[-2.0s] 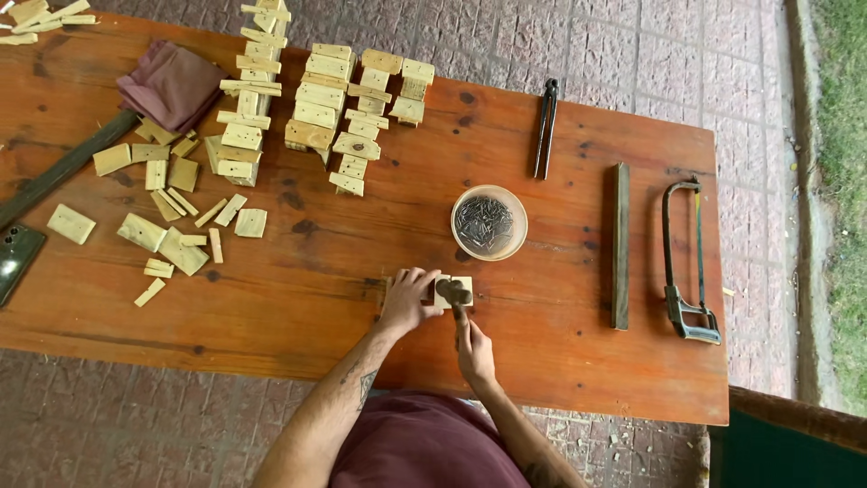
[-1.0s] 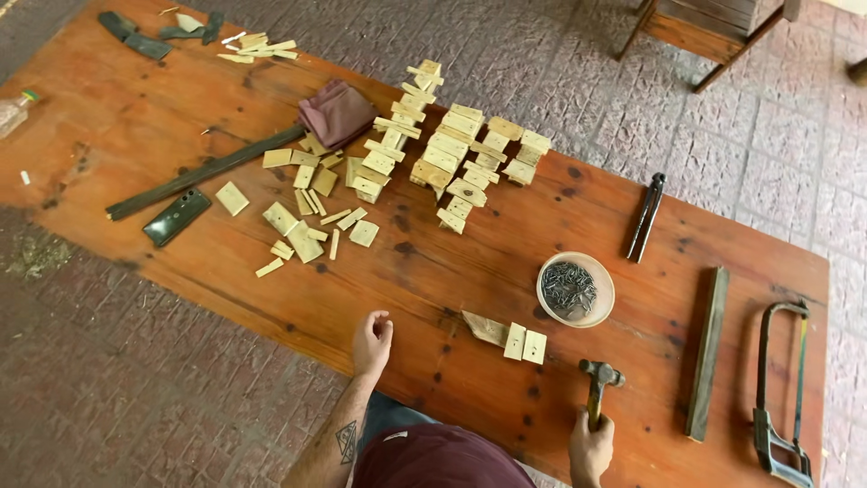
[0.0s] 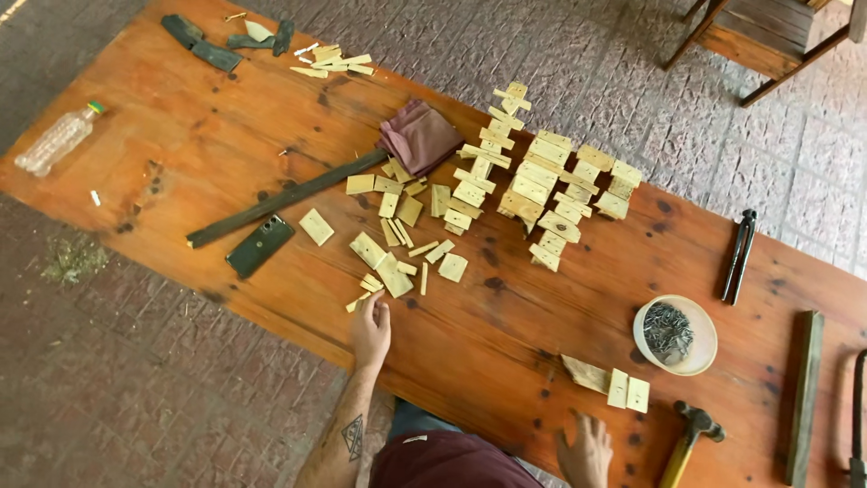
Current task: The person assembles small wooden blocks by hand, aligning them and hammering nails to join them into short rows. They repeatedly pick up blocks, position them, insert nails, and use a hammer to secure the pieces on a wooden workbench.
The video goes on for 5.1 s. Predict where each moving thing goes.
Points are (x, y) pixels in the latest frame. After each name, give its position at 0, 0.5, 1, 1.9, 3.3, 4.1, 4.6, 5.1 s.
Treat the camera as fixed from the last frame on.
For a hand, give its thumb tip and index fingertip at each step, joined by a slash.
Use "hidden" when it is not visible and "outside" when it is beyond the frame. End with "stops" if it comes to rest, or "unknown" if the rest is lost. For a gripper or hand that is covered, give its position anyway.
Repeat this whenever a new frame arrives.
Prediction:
small pale wooden block: (389, 205) (387, 203) (392, 207) (543, 380) (605, 382) stops
left hand: (383, 302)/(385, 292) (388, 210)/(375, 208) (388, 211)/(386, 203) (546, 377)/(547, 362) (602, 403)/(611, 367) stops
right hand: (558, 430)/(572, 406) (508, 432)/(548, 404) (510, 432)/(551, 404) (516, 442)/(547, 405) (646, 410)/(643, 399) (642, 335)/(644, 330) (641, 336)/(645, 333) (665, 339)/(669, 342)

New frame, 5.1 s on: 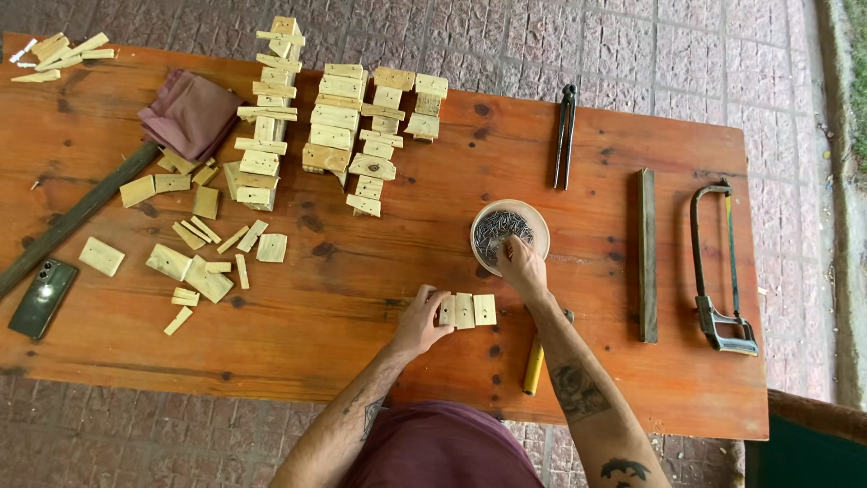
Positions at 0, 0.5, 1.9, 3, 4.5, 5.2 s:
left hand: (453, 332)/(450, 294) (452, 330)/(450, 294) (451, 332)/(449, 296) (449, 333)/(448, 298) (456, 307)/(455, 304) (441, 296)/(443, 281)
right hand: (497, 250)/(503, 251) (482, 255)/(486, 244) (449, 311)/(449, 307) (444, 315)/(443, 313) (471, 315)/(471, 313) (472, 316)/(474, 311)

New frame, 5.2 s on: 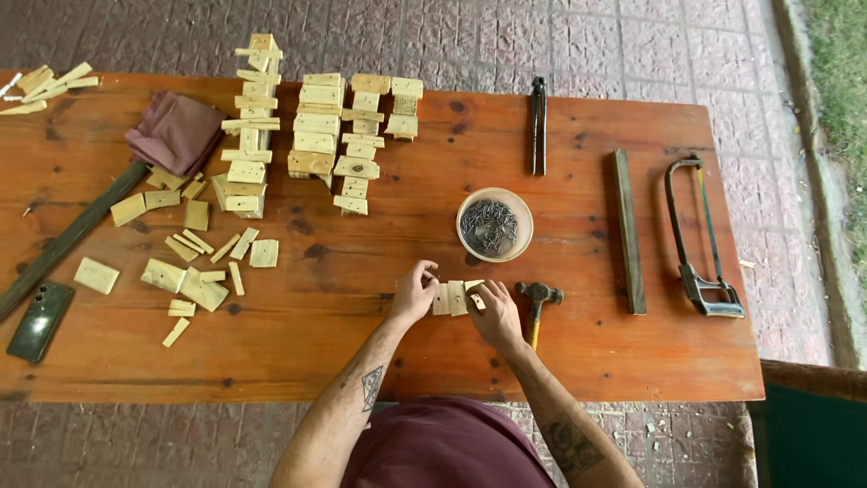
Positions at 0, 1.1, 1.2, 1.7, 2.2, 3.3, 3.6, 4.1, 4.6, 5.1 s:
hammer with yellow handle: (535, 316) (535, 316) (535, 316) (535, 316) (536, 319) (474, 309) (468, 308) stops
left hand: (436, 283)/(436, 269) (442, 299)/(444, 294) stops
right hand: (467, 299)/(469, 294) (444, 318)/(444, 283) (444, 319)/(444, 283) (446, 311)/(450, 269) (530, 314)/(548, 312) (469, 318)/(480, 330) stops

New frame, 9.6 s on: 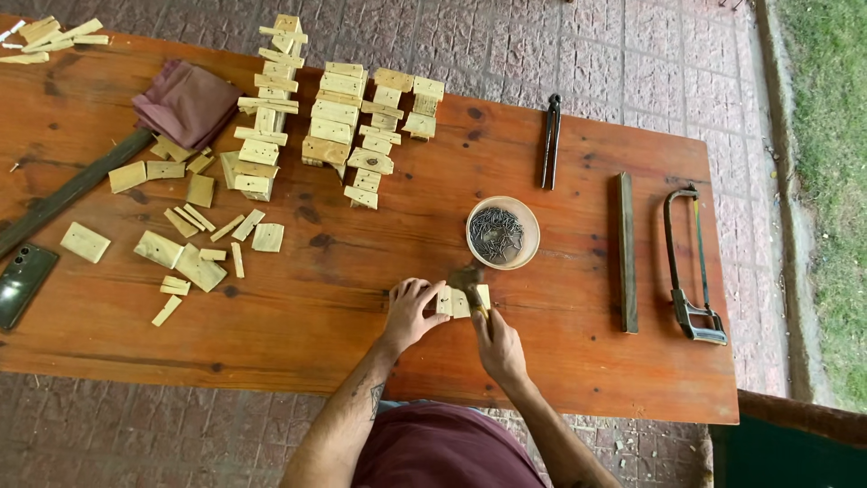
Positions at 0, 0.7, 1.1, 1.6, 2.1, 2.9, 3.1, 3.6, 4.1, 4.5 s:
hammer with yellow handle: (477, 301) (471, 309) (466, 311) (471, 304) (478, 314) (481, 308) (468, 314) (489, 309) (505, 320) (509, 321)
left hand: (450, 317)/(443, 283) (449, 317)/(444, 283) (449, 315)/(443, 282) (449, 317)/(443, 285) (451, 317)/(445, 282) (452, 316)/(444, 281) (453, 316)/(446, 282) (455, 315)/(447, 281) (482, 324)/(481, 284) (482, 318)/(482, 284)
right hand: (474, 314)/(484, 334) (465, 325)/(476, 341) (462, 324)/(470, 340) (469, 321)/(482, 336) (477, 329)/(480, 344) (478, 322)/(482, 330) (466, 328)/(477, 341) (485, 324)/(485, 330) (504, 333)/(502, 347) (508, 334)/(507, 348)

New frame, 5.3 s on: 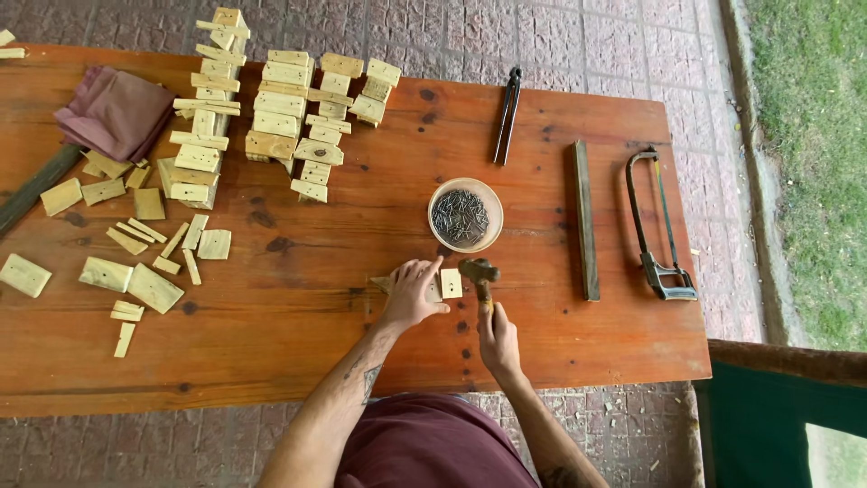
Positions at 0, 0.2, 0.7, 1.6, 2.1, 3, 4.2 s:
hammer with yellow handle: (484, 294) (469, 299) (475, 291) (512, 309) (503, 314) stops
flat rectangular wooden block: (167, 175) (167, 175) (167, 175) (167, 175) (167, 175) (169, 178) (200, 294)
left hand: (453, 308)/(442, 258) (440, 309)/(432, 267) (443, 309)/(431, 264) (265, 329)/(267, 323) (113, 334)/(120, 326) (165, 190)/(162, 170) (208, 277)/(213, 270)
right hand: (486, 306)/(482, 325) (471, 311)/(476, 328) (473, 306)/(475, 315) (506, 321)/(522, 318) (362, 344)/(376, 312) (313, 367)/(347, 315) (307, 365)/(342, 311)

